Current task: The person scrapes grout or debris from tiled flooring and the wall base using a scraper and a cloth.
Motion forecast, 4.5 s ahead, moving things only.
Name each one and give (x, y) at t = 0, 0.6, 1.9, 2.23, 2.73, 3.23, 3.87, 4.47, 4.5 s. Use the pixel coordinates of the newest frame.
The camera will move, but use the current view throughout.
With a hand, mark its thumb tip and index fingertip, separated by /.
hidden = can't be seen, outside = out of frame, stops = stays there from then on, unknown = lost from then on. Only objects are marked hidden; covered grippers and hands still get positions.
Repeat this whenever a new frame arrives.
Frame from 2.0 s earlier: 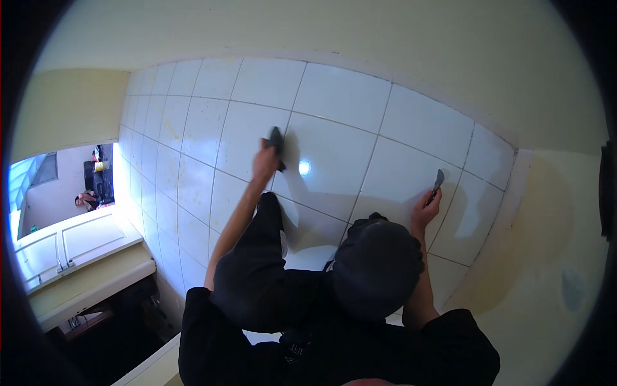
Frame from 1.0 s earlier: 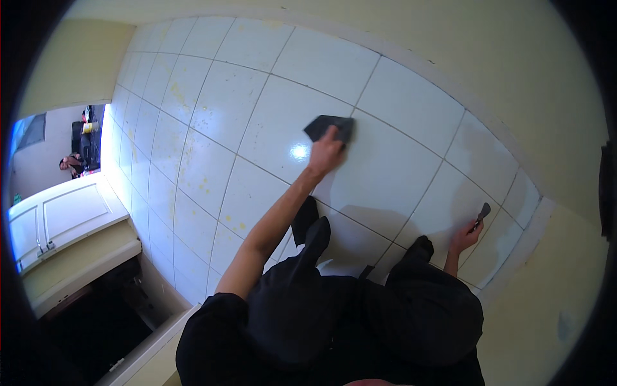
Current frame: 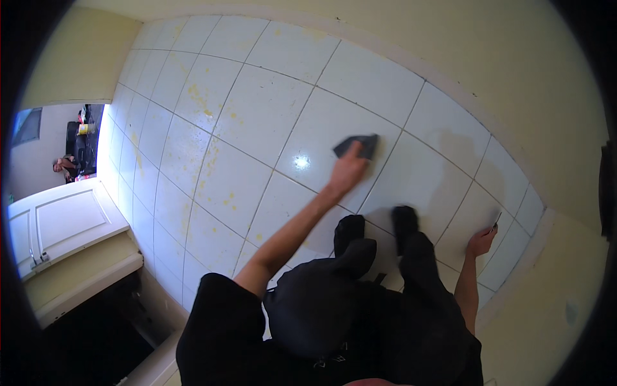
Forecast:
dark gray cloth: (358, 148) (266, 137) (373, 134) (384, 114) (321, 100) (329, 81) (406, 96) (313, 59) (315, 58)
metal scraper: (495, 222) (492, 223) (483, 207) (448, 185) (442, 171) (427, 140) stops
left hand: (362, 165)/(361, 166) (274, 142)/(275, 142) (372, 156)/(372, 153) (385, 133)/(384, 133) (325, 119)/(325, 115) (339, 97)/(337, 96) (410, 116)/(406, 116) (324, 59)/(324, 56) (322, 58)/(321, 54)
right hand: (489, 228)/(495, 224) (490, 227)/(495, 225) (477, 211)/(480, 206) (446, 195)/(453, 181) (441, 178)/(447, 164) (425, 154)/(430, 139) stops

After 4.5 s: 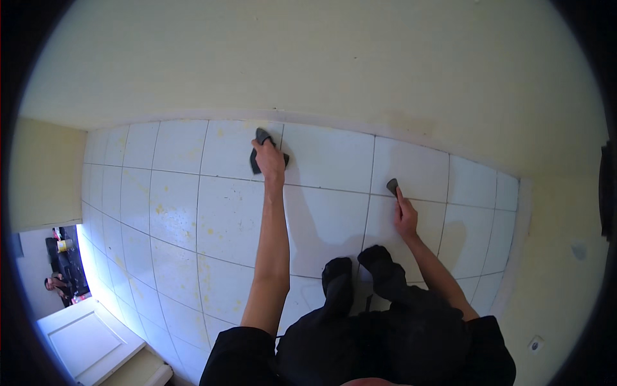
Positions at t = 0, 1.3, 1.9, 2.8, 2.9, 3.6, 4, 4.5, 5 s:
dark gray cloth: (267, 150) (328, 191) (304, 198) (306, 202) (307, 202) (300, 202) (302, 164) (313, 178) (316, 152)
metal scraper: (394, 190) (339, 192) (385, 190) (360, 193) (360, 192) (358, 193) (365, 189) (363, 180) (359, 181)
left hand: (273, 148)/(271, 143) (319, 189)/(323, 181) (310, 215)/(312, 206) (313, 220)/(313, 216) (314, 219)/(313, 217) (313, 215)/(311, 210) (314, 173)/(311, 168) (326, 193)/(324, 183) (326, 161)/(324, 154)
right hand: (397, 203)/(399, 188) (347, 202)/(338, 184) (387, 200)/(394, 206) (367, 195)/(372, 195) (368, 194)/(372, 194) (366, 196)/(372, 197) (371, 194)/(376, 194) (368, 186)/(373, 188) (366, 188)/(370, 186)

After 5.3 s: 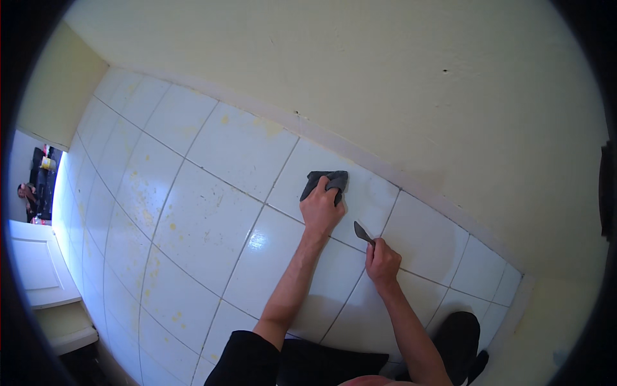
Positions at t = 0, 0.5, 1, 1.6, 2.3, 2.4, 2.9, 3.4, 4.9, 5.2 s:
dark gray cloth: (326, 185) (327, 182) (355, 190) (336, 176) (342, 187) (353, 192) (343, 185) (297, 168) stops
metal scraper: (364, 235) (366, 236) (367, 240) (393, 244) (407, 206) (409, 209) (403, 207) (385, 194) (354, 164) (354, 162)
left hand: (336, 199)/(337, 187) (335, 195)/(337, 186) (356, 208)/(361, 203) (330, 196)/(334, 186) (344, 207)/(349, 202) (356, 213)/(363, 209) (343, 208)/(345, 204) (307, 183)/(309, 171) stops
right hand: (369, 246)/(375, 245) (369, 246)/(375, 245) (370, 247)/(376, 247) (381, 250)/(384, 256) (414, 214)/(393, 226) (415, 216)/(393, 226) (410, 215)/(390, 224) (386, 208)/(379, 209) (355, 170)/(360, 176) (356, 169)/(360, 175)

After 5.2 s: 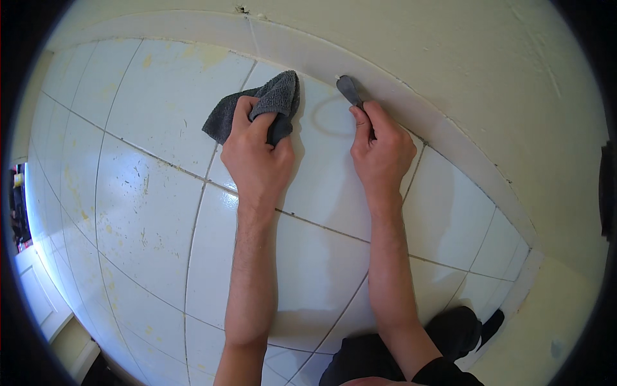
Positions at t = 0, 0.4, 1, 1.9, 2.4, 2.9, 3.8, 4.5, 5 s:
dark gray cloth: (257, 111) (257, 109) (254, 108) (212, 112) (213, 110) (216, 108) (377, 162) (236, 113) (249, 110)
metal scraper: (354, 97) (372, 111) (382, 121) (319, 116) (335, 127) (329, 115) (492, 183) (363, 168) (351, 133)
left hand: (276, 132)/(277, 116) (276, 134)/(277, 116) (278, 140)/(278, 124) (221, 122)/(215, 110) (225, 117)/(220, 109) (229, 116)/(224, 108) (372, 200)/(385, 190) (257, 136)/(261, 114) (268, 139)/(271, 116)
right hand: (358, 109)/(364, 119) (374, 120)/(375, 130) (381, 129)/(378, 132) (333, 132)/(332, 95) (335, 119)/(339, 101) (331, 123)/(332, 116) (471, 199)/(460, 197) (378, 194)/(366, 181) (369, 156)/(351, 147)

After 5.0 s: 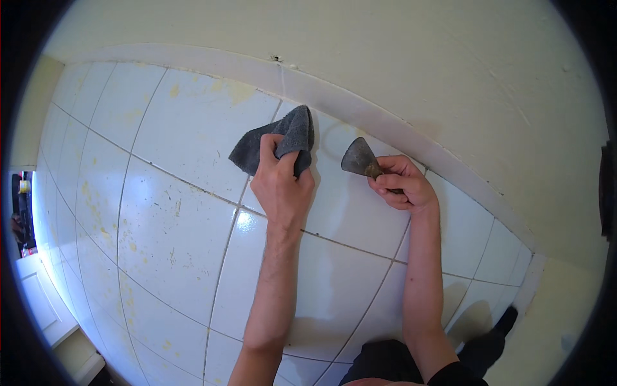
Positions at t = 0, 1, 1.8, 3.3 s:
dark gray cloth: (278, 143) (277, 141) (337, 158) (263, 143)
metal scraper: (365, 163) (366, 166) (444, 191) (557, 234)
left hand: (294, 169)/(297, 149) (296, 165)/(296, 147) (350, 188)/(354, 184) (278, 152)/(275, 135)
right hand: (381, 182)/(365, 175) (374, 182)/(360, 171) (441, 203)/(426, 209) (432, 225)/(425, 216)

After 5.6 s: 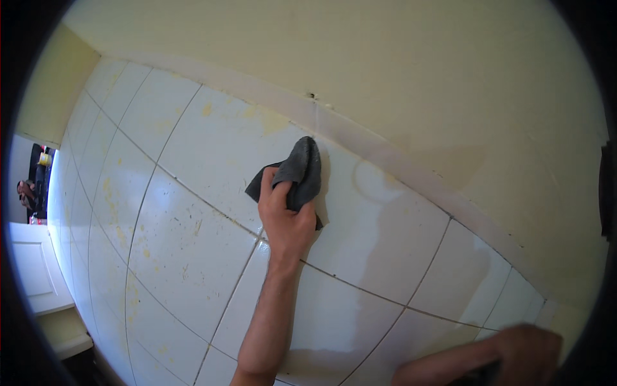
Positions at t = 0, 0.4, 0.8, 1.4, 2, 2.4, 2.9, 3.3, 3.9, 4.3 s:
dark gray cloth: (290, 178) (334, 189) (300, 181) (357, 201) (298, 182) (298, 181) (296, 181) (298, 181) (298, 181) hidden
metal scraper: hidden (452, 258) (453, 251) (452, 250) (418, 227) (414, 227) (410, 230) stops
left hand: (303, 192)/(303, 174) (341, 226)/(344, 211) (318, 208)/(319, 196) (367, 232)/(370, 229) (304, 196)/(308, 179) (306, 190)/(309, 179) stops

